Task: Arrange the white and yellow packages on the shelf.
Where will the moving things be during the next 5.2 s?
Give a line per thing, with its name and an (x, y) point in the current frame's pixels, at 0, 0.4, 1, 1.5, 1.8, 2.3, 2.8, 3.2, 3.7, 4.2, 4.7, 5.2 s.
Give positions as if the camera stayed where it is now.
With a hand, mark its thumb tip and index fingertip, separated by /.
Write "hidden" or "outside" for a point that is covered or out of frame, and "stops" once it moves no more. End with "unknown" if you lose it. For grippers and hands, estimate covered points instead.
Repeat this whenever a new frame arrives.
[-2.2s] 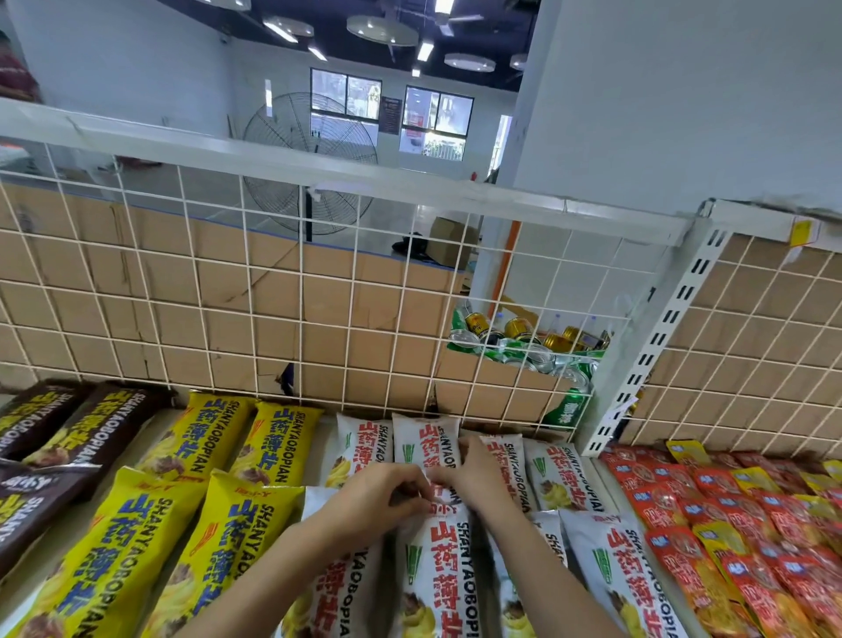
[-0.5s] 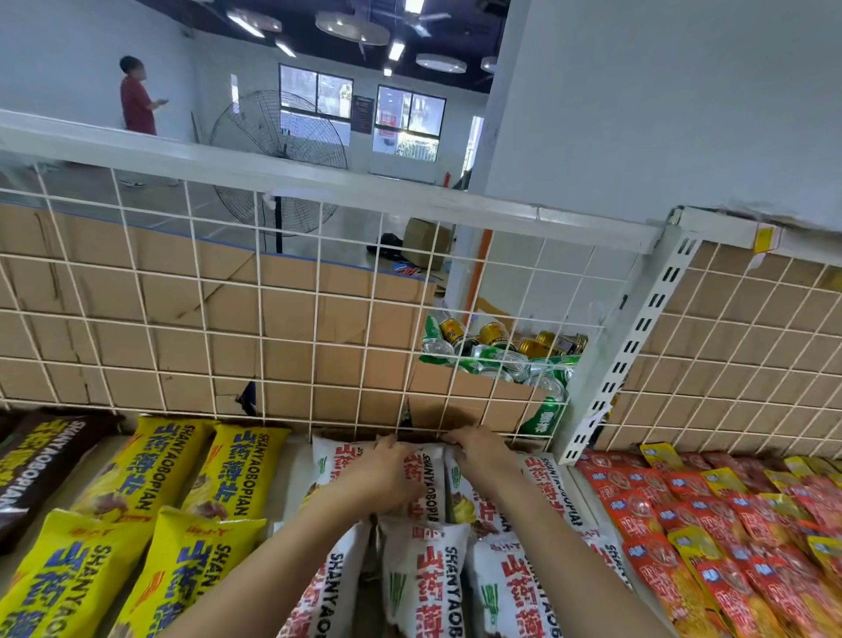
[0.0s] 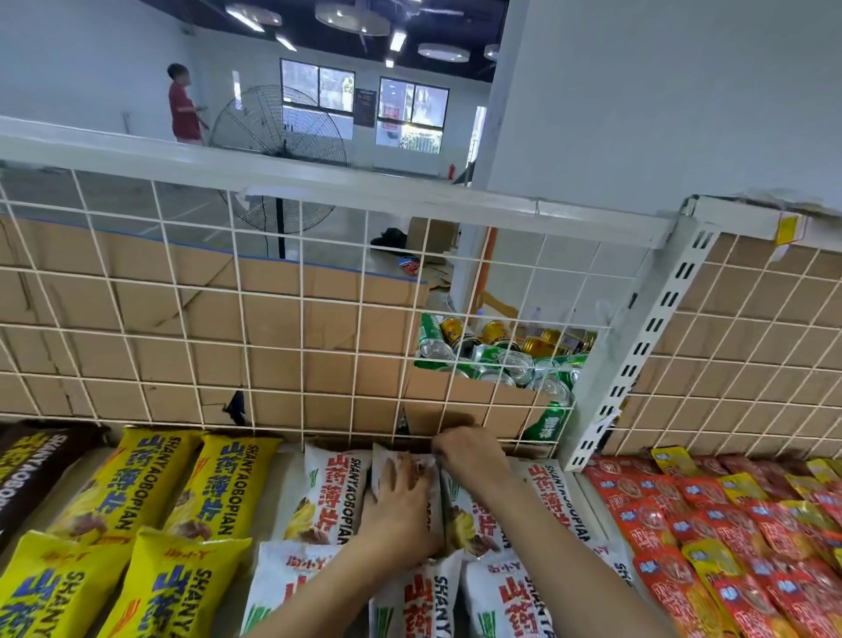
white yam chip bag: (283, 599) (283, 599) (283, 599) (283, 599) (283, 599) (283, 599) outside outside outside (310, 632) outside outside
left hand: (449, 531)/(434, 452) (455, 533)/(429, 454) (439, 490)/(422, 442) (365, 479)/(343, 433) (352, 478)/(331, 436) (340, 458)/(323, 430) outside/(291, 537) outside/(286, 575) outside/(300, 615) outside outside/(316, 612) outside/(314, 580)
right hand: (442, 452)/(436, 455) (446, 444)/(437, 446) (440, 483)/(462, 442) (509, 489)/(531, 455) (515, 484)/(536, 452) (507, 462)/(530, 437) (356, 526)/(347, 512) (328, 532)/(352, 535) (316, 531)/(323, 541) (334, 525)/(362, 529) (389, 510)/(392, 509) (431, 536)/(433, 549)

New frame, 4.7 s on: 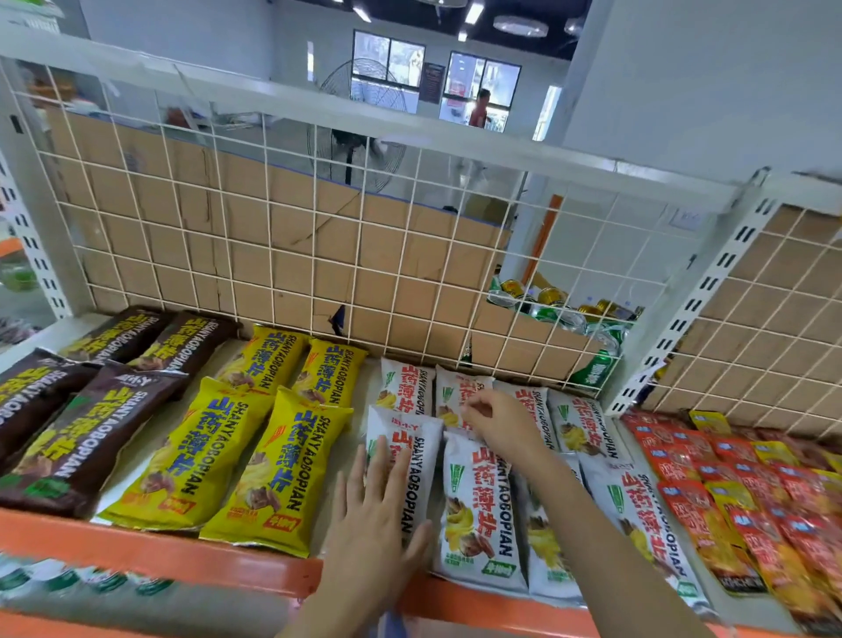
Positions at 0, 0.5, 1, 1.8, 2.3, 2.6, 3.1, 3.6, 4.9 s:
white yam chip bag: (479, 510) (479, 510) (479, 510) (479, 510) (479, 510) (479, 510) (479, 510) (479, 510) (468, 489)
left hand: (426, 528)/(401, 462) (427, 493)/(401, 439) (391, 514)/(350, 462) (361, 564)/(348, 527) (362, 559)/(342, 535) (383, 532)/(360, 502) (411, 519)/(378, 468) (442, 527)/(381, 458) (527, 548)/(507, 467)
right hand: (458, 404)/(459, 407) (489, 428)/(489, 441) (401, 405)/(396, 410) (379, 399)/(394, 411) (385, 397)/(406, 409) (384, 397)/(405, 410) (385, 396)/(399, 414) (408, 386)/(406, 401) (474, 414)/(477, 426)

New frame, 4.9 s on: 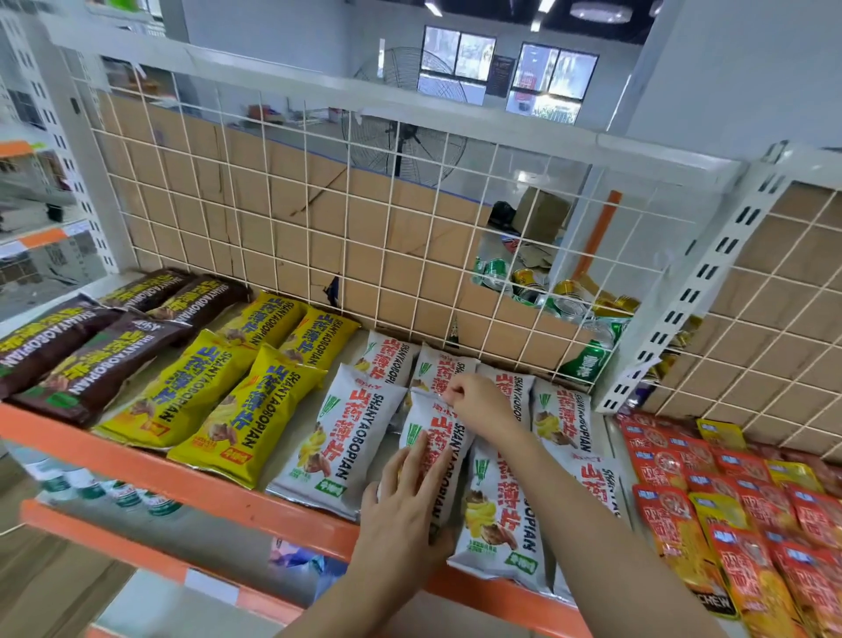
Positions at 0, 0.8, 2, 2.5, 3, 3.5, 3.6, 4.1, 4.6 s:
white yam chip bag: (503, 510) (503, 510) (503, 510) (505, 504) (500, 480) (496, 478) (495, 479) (496, 477) (492, 491)
left hand: (460, 518)/(451, 437) (407, 456)/(385, 409) (428, 452)/(417, 419) (523, 524)/(511, 476) (540, 535)/(524, 445) (522, 533)/(511, 444) (527, 529)/(521, 441) (553, 513)/(546, 437) (617, 579)/(604, 481)
right hand: (444, 390)/(446, 402) (435, 389)/(439, 398) (488, 380)/(484, 386) (507, 433)/(511, 440) (521, 414)/(521, 423) (507, 414)/(514, 426) (505, 413)/(515, 426) (579, 417)/(581, 432) (590, 448)/(591, 460)

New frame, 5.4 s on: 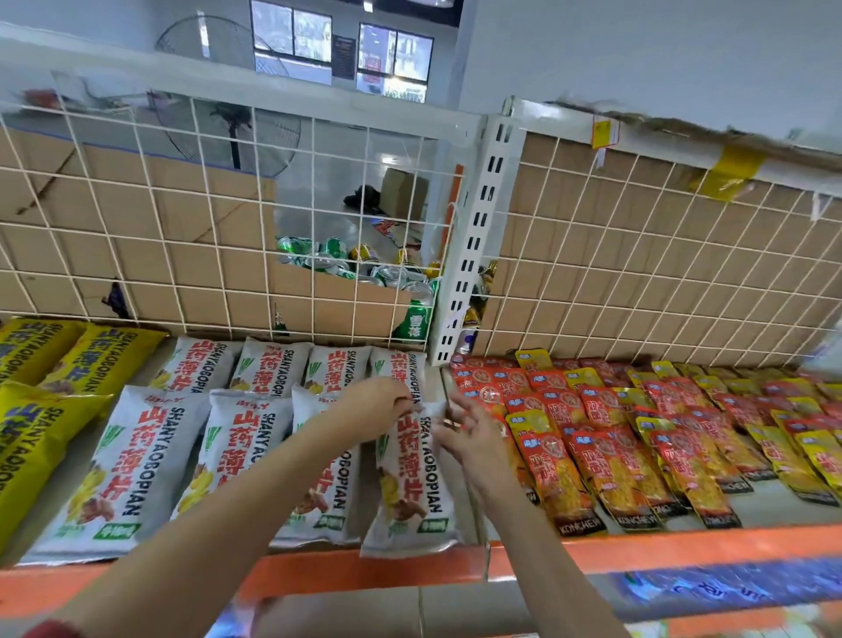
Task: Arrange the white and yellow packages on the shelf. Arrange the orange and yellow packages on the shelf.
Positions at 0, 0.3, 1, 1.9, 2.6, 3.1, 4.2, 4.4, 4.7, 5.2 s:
white yam chip bag: (410, 476) (413, 477) (419, 439) (406, 465) (403, 471) (408, 463) (407, 466) (414, 457) stops
left hand: (413, 396)/(406, 407) (423, 395)/(411, 411) (408, 354)/(407, 365) (406, 389)/(411, 395) (393, 395)/(403, 375) (361, 535)/(350, 450) (282, 469)/(291, 421) (269, 460)/(269, 408) (297, 446)/(293, 405) (417, 432)/(404, 393)
right hand: (425, 431)/(443, 395) (407, 456)/(427, 433) (425, 513)/(436, 457) (391, 490)/(432, 428) (394, 495)/(422, 436) (360, 491)/(397, 406) (382, 460)/(420, 403) (412, 465)/(445, 414) (486, 512)/(512, 463) (597, 504)/(603, 469)

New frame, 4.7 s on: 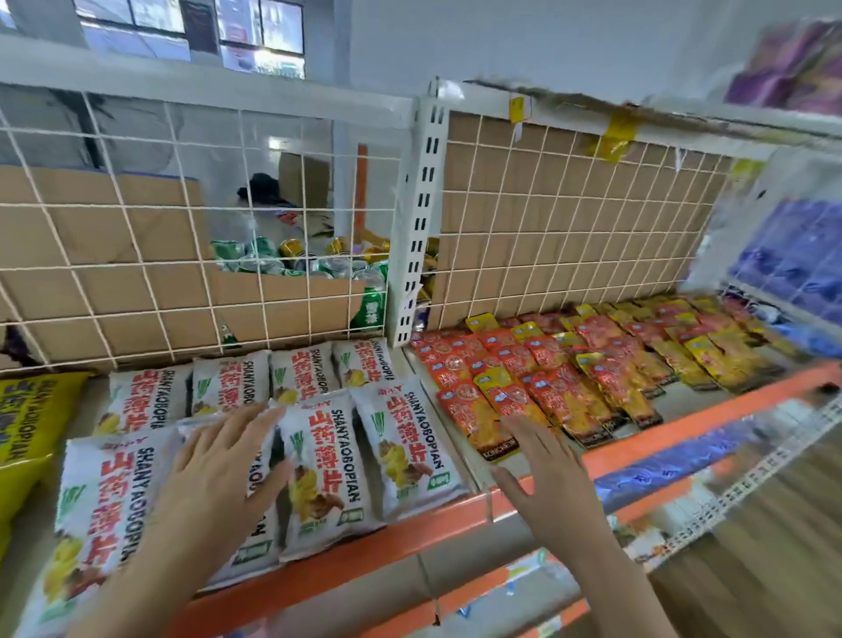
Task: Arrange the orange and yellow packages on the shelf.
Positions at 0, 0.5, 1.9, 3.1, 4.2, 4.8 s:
yellow Konchew snack packet: (496, 385) (496, 385) (496, 385) (506, 354) (600, 359) (693, 352)
yellow Konchew snack packet: (592, 366) (592, 366) (592, 366) (595, 341) (698, 382) (750, 367)
left hand: (301, 451)/(280, 414) (410, 410)/(386, 378) (513, 366)/(494, 343) (486, 329)/(499, 325) (592, 328)/(596, 319) (674, 321)/(683, 311)
right hand: (491, 461)/(496, 416) (569, 431)/(564, 403) (594, 354)/(581, 341) (585, 315)/(595, 313) (710, 346)/(717, 341) (748, 331)/(751, 328)

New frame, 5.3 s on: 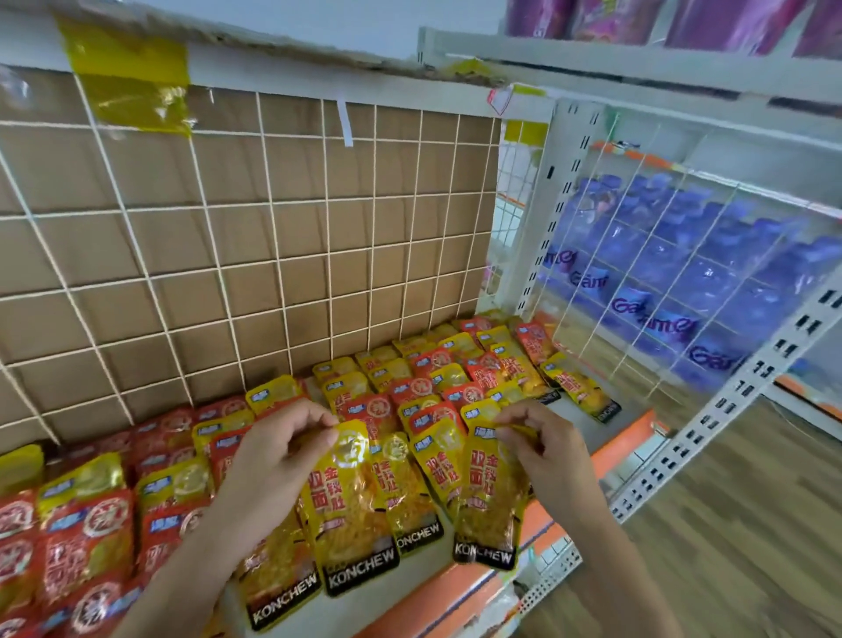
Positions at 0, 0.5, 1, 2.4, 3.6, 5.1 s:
yellow Konchew snack packet: (347, 506) (414, 461) (410, 506) (413, 517) stops
yellow Konchew snack packet: (491, 495) (519, 432) (501, 449) stops
orange Konchew snack packet: (368, 418) (368, 418) (368, 418) (429, 424) (321, 428) (269, 570)
orange Konchew snack packet: (434, 424) (434, 424) (434, 424) (458, 397) (431, 374) (353, 538)
left hand: (336, 433)/(344, 437) (405, 392)/(407, 399) (401, 439)/(398, 435) (430, 407)/(425, 405) (308, 375)/(308, 373) (239, 513)/(239, 495)
right hand: (496, 426)/(493, 428) (527, 378)/(528, 375) (479, 399)/(474, 398) (463, 383)/(462, 381) (439, 326)/(444, 331) (325, 479)/(329, 469)

